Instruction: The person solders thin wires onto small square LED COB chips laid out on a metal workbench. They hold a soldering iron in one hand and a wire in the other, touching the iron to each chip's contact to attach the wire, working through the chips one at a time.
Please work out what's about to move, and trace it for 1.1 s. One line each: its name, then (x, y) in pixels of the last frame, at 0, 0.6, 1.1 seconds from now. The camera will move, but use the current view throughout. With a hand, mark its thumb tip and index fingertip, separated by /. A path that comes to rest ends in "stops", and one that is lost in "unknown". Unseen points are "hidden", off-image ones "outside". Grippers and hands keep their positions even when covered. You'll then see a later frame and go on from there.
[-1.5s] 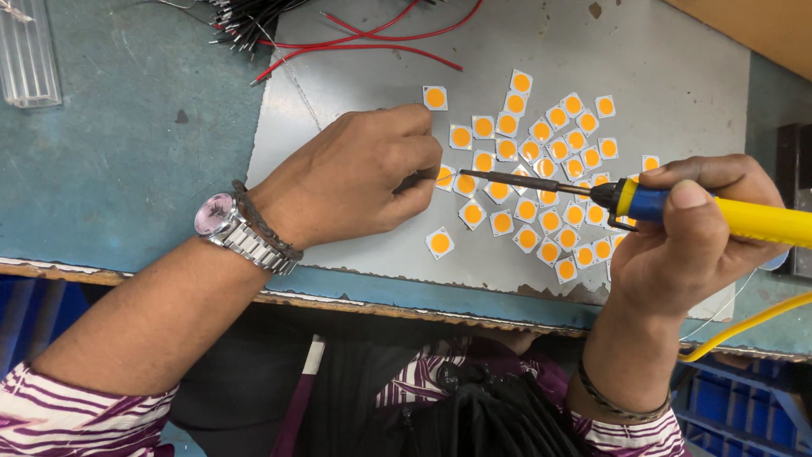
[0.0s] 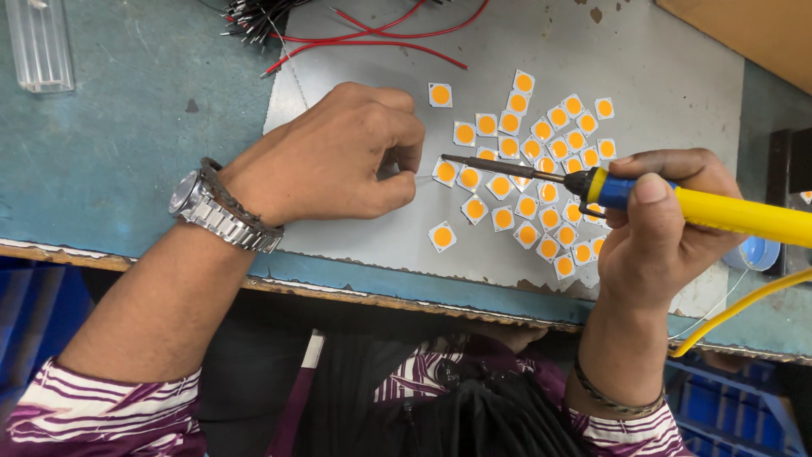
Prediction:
yellow and blue soldering iron: (622, 193) (639, 213) (627, 214)
right hand: (652, 184)/(632, 181) (688, 207)/(666, 207) (671, 206)/(650, 211)

